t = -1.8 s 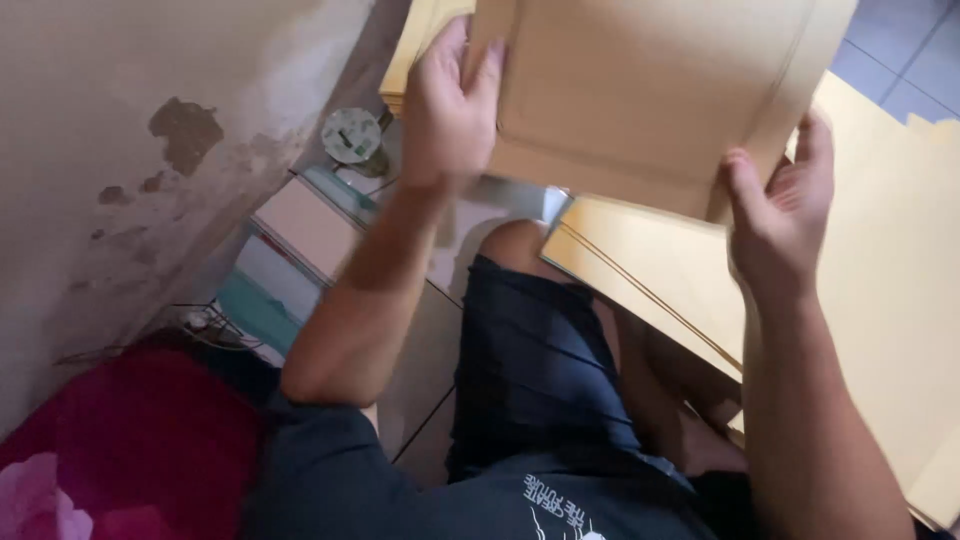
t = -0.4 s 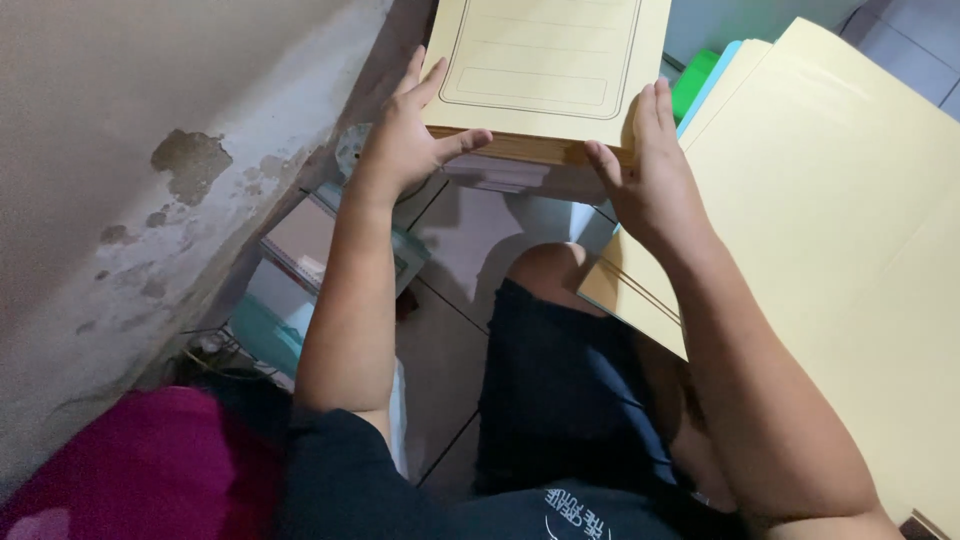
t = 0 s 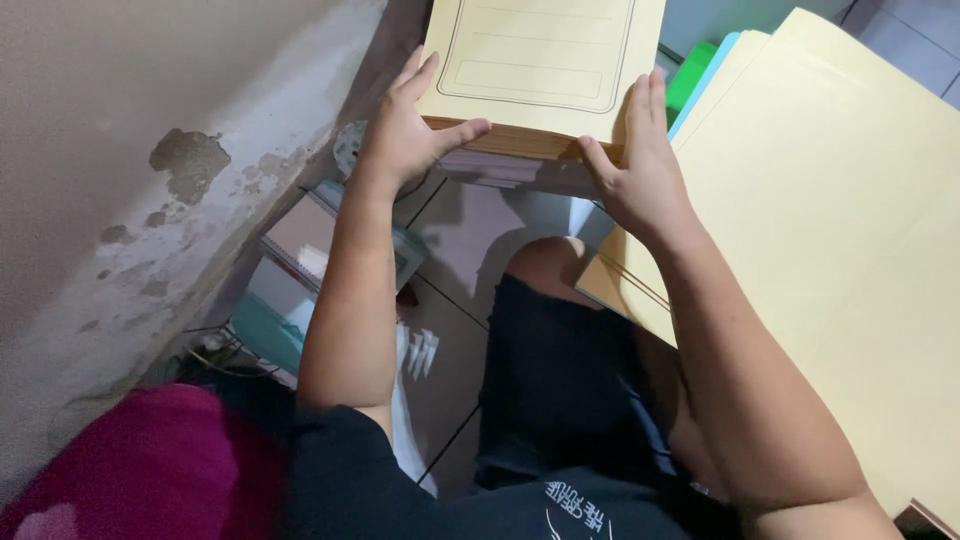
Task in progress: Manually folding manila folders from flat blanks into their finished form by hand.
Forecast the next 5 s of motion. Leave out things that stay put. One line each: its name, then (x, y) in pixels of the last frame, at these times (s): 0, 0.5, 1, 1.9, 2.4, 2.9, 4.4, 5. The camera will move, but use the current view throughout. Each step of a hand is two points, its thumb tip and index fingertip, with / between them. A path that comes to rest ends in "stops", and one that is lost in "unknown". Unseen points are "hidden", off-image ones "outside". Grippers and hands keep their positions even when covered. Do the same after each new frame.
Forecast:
yellow manila folder: (543, 52) (564, 58) stops
left hand: (489, 124)/(431, 53) (779, 375)/(795, 365) (763, 445)/(857, 391) (845, 458)/(842, 425) (815, 474)/(832, 409) (824, 437)/(815, 428) (825, 401)/(851, 388) (832, 429)/(852, 389)
right hand: (582, 136)/(647, 75) (875, 419)/(877, 385) (813, 506)/(879, 448) (897, 505)/(889, 481) (867, 486)/(878, 469) (884, 484)/(875, 486) (858, 408)/(916, 377) (881, 400)/(950, 371)

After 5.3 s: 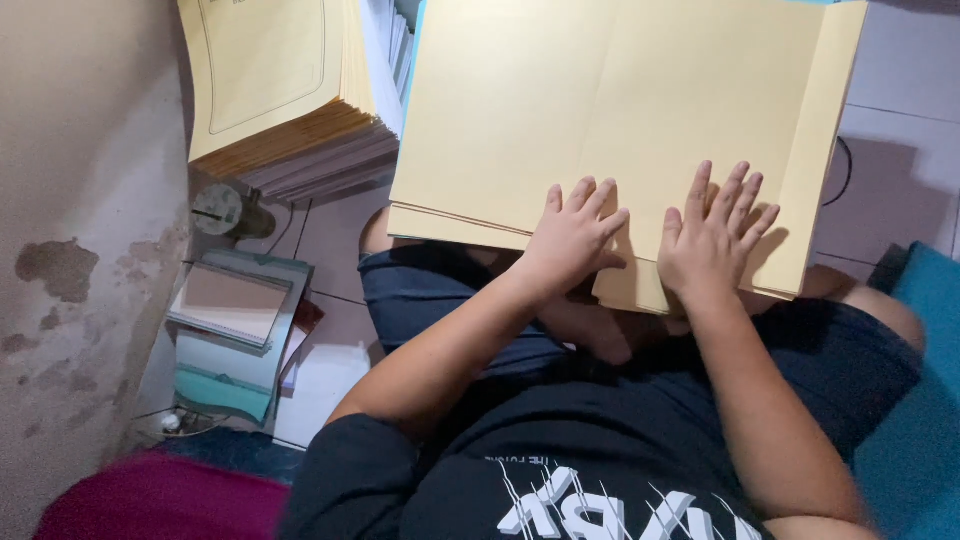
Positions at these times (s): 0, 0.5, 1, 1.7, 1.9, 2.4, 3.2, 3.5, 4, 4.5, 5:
yellow manila folder: (618, 123) (643, 127) (628, 170) (476, 134) (466, 137) (467, 123) (474, 105) (470, 86) (470, 88) (674, 236) (598, 102)
left hand: (620, 264)/(624, 213) (585, 205)/(600, 185) (515, 195)/(511, 219) (620, 286)/(619, 222) (598, 274)/(616, 217) (624, 264)/(654, 229) (619, 266)/(652, 233) (628, 267)/(651, 232) (634, 249)/(648, 227) (601, 334)/(672, 337) (468, 77)/(466, 55)
right hand: (670, 211)/(707, 165) (743, 254)/(711, 221) (794, 238)/(774, 214) (676, 154)/(679, 124) (661, 222)/(657, 183) (650, 196)/(666, 149) (652, 168)/(668, 128) (662, 85)/(678, 40) (676, 128)/(686, 84) (887, 235)/(896, 213) (751, 127)/(793, 72)

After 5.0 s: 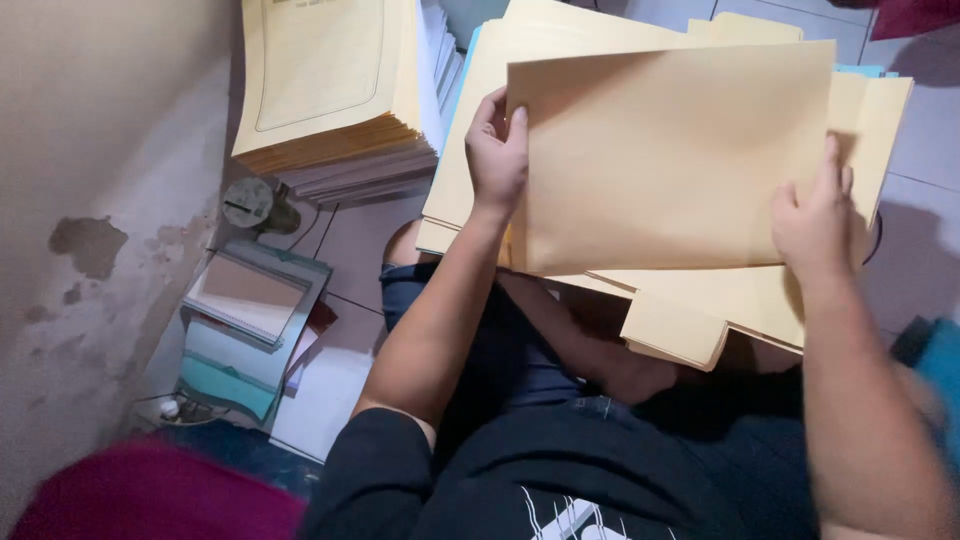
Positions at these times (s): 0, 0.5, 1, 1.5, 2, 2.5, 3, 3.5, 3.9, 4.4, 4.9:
yellow manila folder: (667, 162) (652, 178) (655, 181) (650, 181) (667, 187) (654, 180) (657, 188) (649, 181) (644, 189) (672, 188) (649, 176)
left hand: (521, 112)/(522, 91) (631, 243)/(617, 190) (599, 156)/(577, 106) (566, 149)/(548, 106) (554, 169)/(525, 127) (600, 136)/(601, 96) (593, 246)/(595, 198) (562, 149)/(553, 109) (562, 126)/(554, 88) (590, 274)/(587, 210) (541, 246)/(548, 247)
right hand: (793, 190)/(841, 143) (703, 211)/(715, 171) (703, 143)/(746, 102) (698, 129)/(728, 87) (748, 216)/(785, 169) (621, 132)/(627, 91) (703, 217)/(744, 172) (690, 166)/(734, 127) (675, 118)/(697, 79) (754, 225)/(815, 194) (882, 217)/(875, 209)

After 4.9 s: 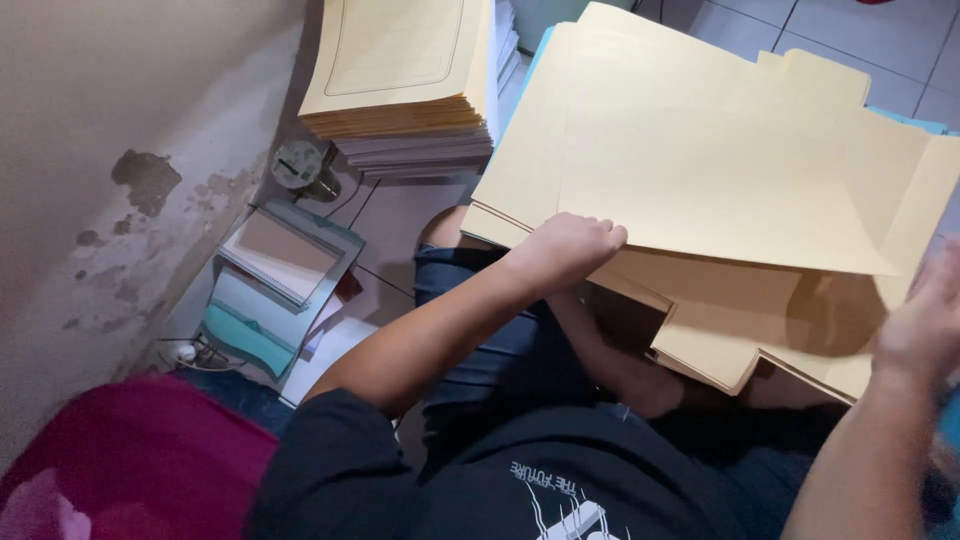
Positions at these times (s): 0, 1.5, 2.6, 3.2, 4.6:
yellow manila folder: (713, 187) (393, 33) stops
yellow manila folder: (690, 285) (690, 285) (690, 285) (690, 285) (705, 193)
left hand: (587, 243)/(595, 245) (341, 115)/(311, 68) (329, 96)/(318, 71) (543, 208)/(554, 193) (687, 318)/(692, 319)
right hand: (934, 262)/(926, 254) (442, 57)/(478, 26) (445, 106)/(468, 74) (634, 242)/(628, 216) (732, 352)/(720, 329)

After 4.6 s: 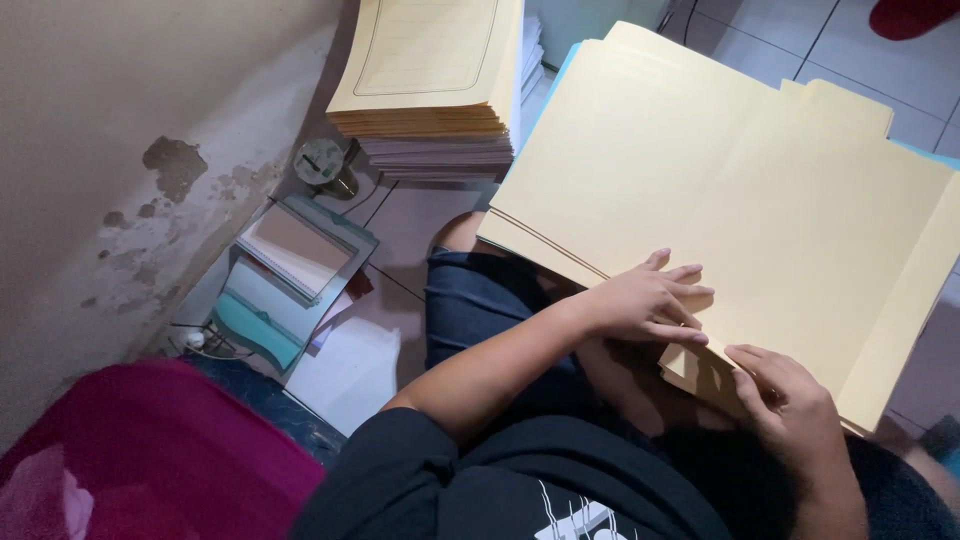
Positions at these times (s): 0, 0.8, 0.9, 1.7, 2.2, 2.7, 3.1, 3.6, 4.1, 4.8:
left hand: (696, 340)/(700, 341) (703, 328)/(718, 289) (711, 327)/(743, 268) (716, 315)/(738, 270) (712, 304)/(734, 268) (710, 304)/(728, 270) (711, 279)/(731, 264) (711, 301)/(729, 276) (694, 300)/(722, 269) (699, 293)/(723, 267)
right hand: (739, 377)/(728, 354) (778, 341)/(791, 312) (781, 333)/(793, 303) (774, 313)/(780, 293) (795, 310)/(787, 305) (777, 315)/(778, 303) (818, 320)/(791, 324) (703, 320)/(719, 286) (719, 293)/(757, 264) (742, 272)/(784, 243)

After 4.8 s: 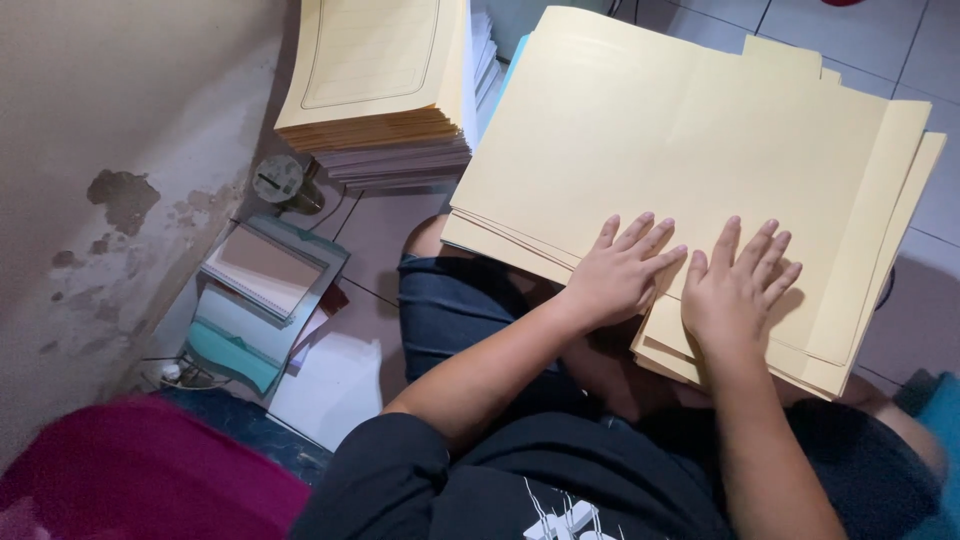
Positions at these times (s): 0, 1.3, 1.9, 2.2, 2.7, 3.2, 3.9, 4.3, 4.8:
yellow manila folder: (684, 180) (687, 178) (684, 169) (685, 176) (662, 164) (708, 203) (577, 156) (571, 151) (570, 149)
left hand: (663, 277)/(684, 249) (676, 288)/(684, 250) (663, 257)/(682, 262) (672, 272)/(688, 276) (665, 279)/(681, 278) (535, 174)/(539, 174) (666, 308)/(670, 267) (698, 303)/(697, 240) (698, 303)/(708, 244)
right hand: (702, 253)/(741, 220) (713, 252)/(747, 219) (852, 323)/(893, 303) (874, 331)/(903, 312) (810, 328)/(830, 268) (863, 359)/(876, 291) (722, 296)/(737, 243) (701, 279)/(714, 238) (721, 225)/(743, 184)

